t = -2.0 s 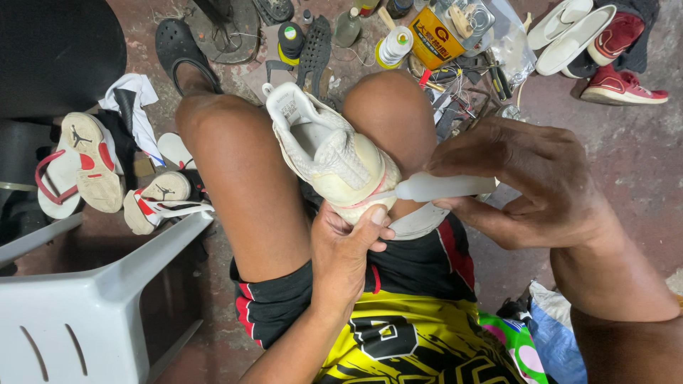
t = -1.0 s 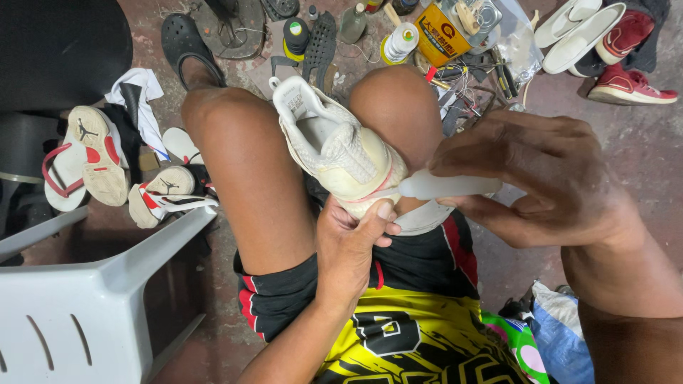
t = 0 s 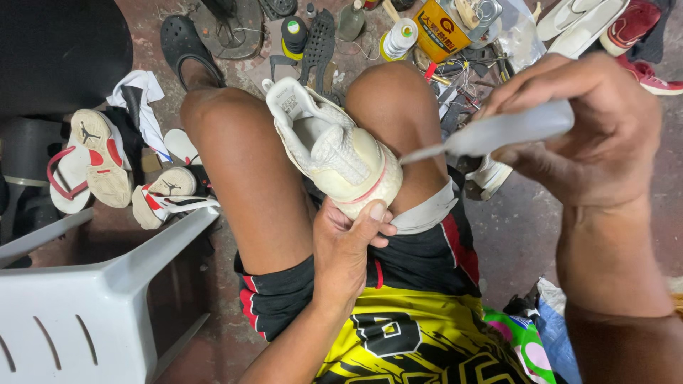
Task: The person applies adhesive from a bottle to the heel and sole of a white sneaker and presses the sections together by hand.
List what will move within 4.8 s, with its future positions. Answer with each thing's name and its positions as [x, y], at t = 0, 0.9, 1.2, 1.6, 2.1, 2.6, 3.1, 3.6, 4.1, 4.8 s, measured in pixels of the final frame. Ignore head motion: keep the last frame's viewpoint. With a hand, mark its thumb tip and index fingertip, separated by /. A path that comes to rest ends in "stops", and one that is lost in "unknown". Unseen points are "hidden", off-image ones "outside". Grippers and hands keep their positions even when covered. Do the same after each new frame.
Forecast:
translucent glue bottle with nozzle: [502, 130] [420, 176] [417, 173] [416, 173] [413, 175] [410, 175] [415, 169] [418, 168] [420, 165] [418, 152]
left hand: [377, 206]/[377, 191] [377, 229]/[312, 141] [378, 230]/[335, 159] [379, 227]/[343, 167] [380, 227]/[347, 172] [380, 227]/[347, 172] [384, 225]/[350, 162] [376, 216]/[348, 159] [380, 223]/[339, 142] [341, 180]/[341, 147]
right hand: [493, 149]/[519, 97] [379, 206]/[399, 152] [380, 206]/[398, 154] [375, 206]/[397, 154] [373, 206]/[391, 157] [372, 205]/[390, 158] [377, 200]/[394, 153] [386, 191]/[397, 146] [399, 187]/[395, 128] [385, 175]/[390, 120]

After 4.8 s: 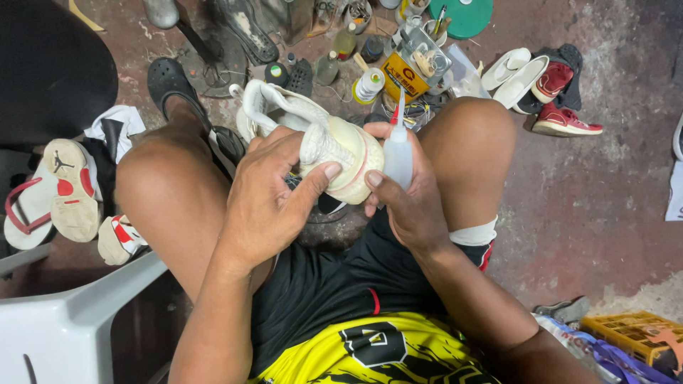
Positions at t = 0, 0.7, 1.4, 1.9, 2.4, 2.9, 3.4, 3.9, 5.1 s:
white sneaker: [320, 139] [325, 141] [316, 141] [318, 140] [317, 138] [336, 139] [344, 160] stops
translucent glue bottle with nozzle: [397, 154] [397, 153] [392, 148] [393, 149] [396, 148] [431, 154] [461, 174] [466, 188] [445, 189]
left hand: [333, 172]/[332, 145] [337, 158]/[334, 140] [330, 156]/[331, 142] [327, 153]/[329, 139] [328, 155]/[332, 141] [363, 193]/[343, 127] [366, 227]/[360, 158] stops
right hand: [369, 172]/[372, 129] [363, 169]/[374, 128] [359, 171]/[365, 125] [358, 172]/[368, 124] [362, 173]/[368, 122] [421, 167]/[402, 123] [467, 186]/[453, 161] [457, 206]/[469, 173] [446, 205]/[442, 172]

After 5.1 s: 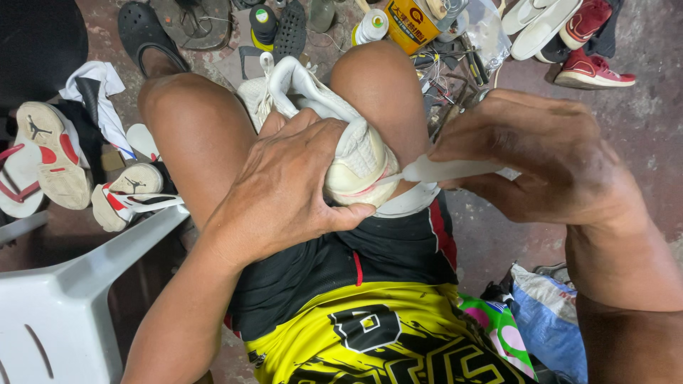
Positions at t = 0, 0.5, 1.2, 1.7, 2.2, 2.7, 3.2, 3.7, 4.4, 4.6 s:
white sneaker: [333, 139] [335, 137] [333, 112] [328, 106] [323, 92] [320, 78] [308, 67] [305, 57] [298, 56] [298, 55]
translucent glue bottle with nozzle: [450, 169] [461, 150] [456, 136] [439, 128] [430, 123] [430, 115] [422, 110] [418, 108] stops
left hand: [363, 212]/[352, 138] [364, 212]/[348, 135] [367, 193]/[336, 113] [378, 192]/[344, 105] [364, 179]/[337, 101] [377, 179]/[330, 79] [370, 152]/[325, 84] [369, 144]/[328, 84] [364, 145]/[336, 86] [367, 143]/[338, 86]
right hand: [451, 186]/[447, 149] [463, 167]/[461, 130] [449, 161]/[442, 121] [408, 147]/[411, 128] [400, 145]/[404, 124] [395, 138]/[401, 116] [389, 126]/[393, 114] [386, 121]/[391, 113] stops

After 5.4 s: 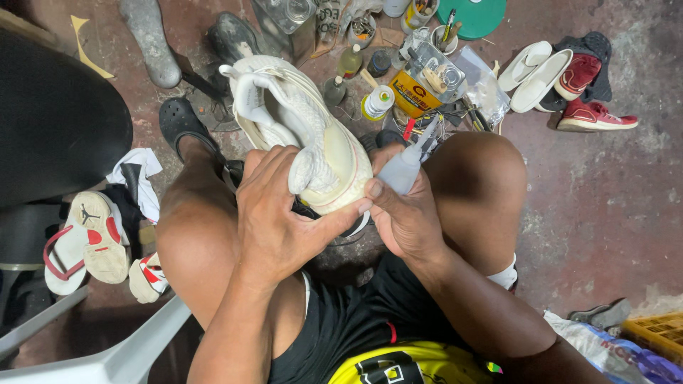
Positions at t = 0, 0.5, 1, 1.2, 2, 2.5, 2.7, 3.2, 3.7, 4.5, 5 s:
white sneaker: [303, 132] [298, 135] [298, 135] [298, 135] [305, 165] [325, 182] [324, 185] [322, 191] [318, 169] [317, 167] [316, 163]
translucent glue bottle with nozzle: [401, 169] [401, 169] [401, 168] [401, 168] [407, 154] [393, 161] [392, 162] [391, 160] [393, 167] [396, 172] [398, 175]
left hand: [361, 206]/[327, 161] [359, 204]/[324, 162] [359, 207]/[325, 165] [360, 205]/[324, 163] [316, 180]/[312, 154] [325, 177]/[331, 161] [323, 175]/[331, 158] [322, 173]/[330, 158] [333, 182]/[328, 160] [331, 187]/[326, 161] [332, 192]/[327, 172]
right hand: [371, 184]/[379, 170] [370, 184]/[376, 171] [373, 183]/[378, 169] [373, 182]/[378, 168] [383, 174]/[384, 151] [359, 188]/[366, 162] [359, 186]/[364, 162] [360, 182]/[364, 161] [366, 174]/[370, 167] [365, 182]/[378, 173] [365, 185]/[381, 177]

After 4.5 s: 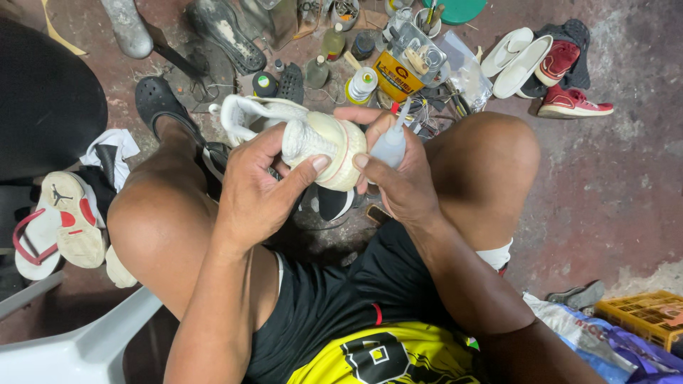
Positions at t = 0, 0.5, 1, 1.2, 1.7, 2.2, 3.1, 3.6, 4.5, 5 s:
white sneaker: [307, 141] [307, 136] [310, 132] [309, 135] [307, 135] [308, 141] [308, 142] [310, 145] [315, 173] [318, 172]
translucent glue bottle with nozzle: [388, 147] [391, 150] [396, 150] [393, 152] [391, 151] [386, 149] [384, 143] [383, 141] [387, 132] [378, 132]
left hand: [322, 161]/[317, 135] [322, 166]/[318, 146] [316, 179]/[306, 164] [319, 181]/[311, 164] [325, 173]/[315, 135] [330, 166]/[323, 143] [320, 145]/[320, 135] [310, 134]/[312, 131] [324, 158]/[319, 126] [322, 148]/[315, 117]
right hand: [357, 157]/[370, 148] [357, 159]/[374, 153] [368, 170]/[377, 153] [365, 169]/[373, 154] [363, 174]/[372, 153] [358, 161]/[365, 149] [354, 149]/[365, 148] [350, 165]/[366, 152] [360, 145]/[371, 136] [348, 150]/[357, 129]

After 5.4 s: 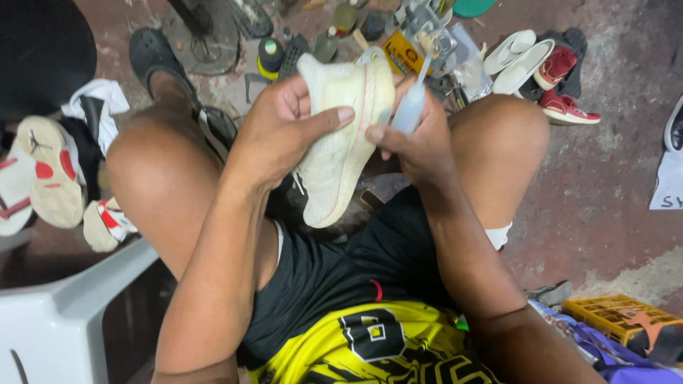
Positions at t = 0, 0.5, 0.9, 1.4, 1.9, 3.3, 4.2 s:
white sneaker: [340, 132] [352, 107] [344, 106] [334, 90] [324, 108] [325, 113] [326, 115]
translucent glue bottle with nozzle: [409, 109] [423, 107] [417, 112] [421, 125] [433, 135] [432, 139] [429, 142]
left hand: [350, 117]/[352, 86] [362, 131]/[358, 101] [354, 128]/[354, 101] [376, 161]/[322, 68] [360, 185]/[326, 99] [356, 190]/[327, 107] [355, 189]/[329, 110]
right hand: [375, 125]/[387, 105] [398, 116]/[404, 94] [385, 123]/[395, 100] [436, 110]/[407, 109] [425, 151]/[439, 107] [419, 160]/[446, 120] [415, 160]/[441, 124]

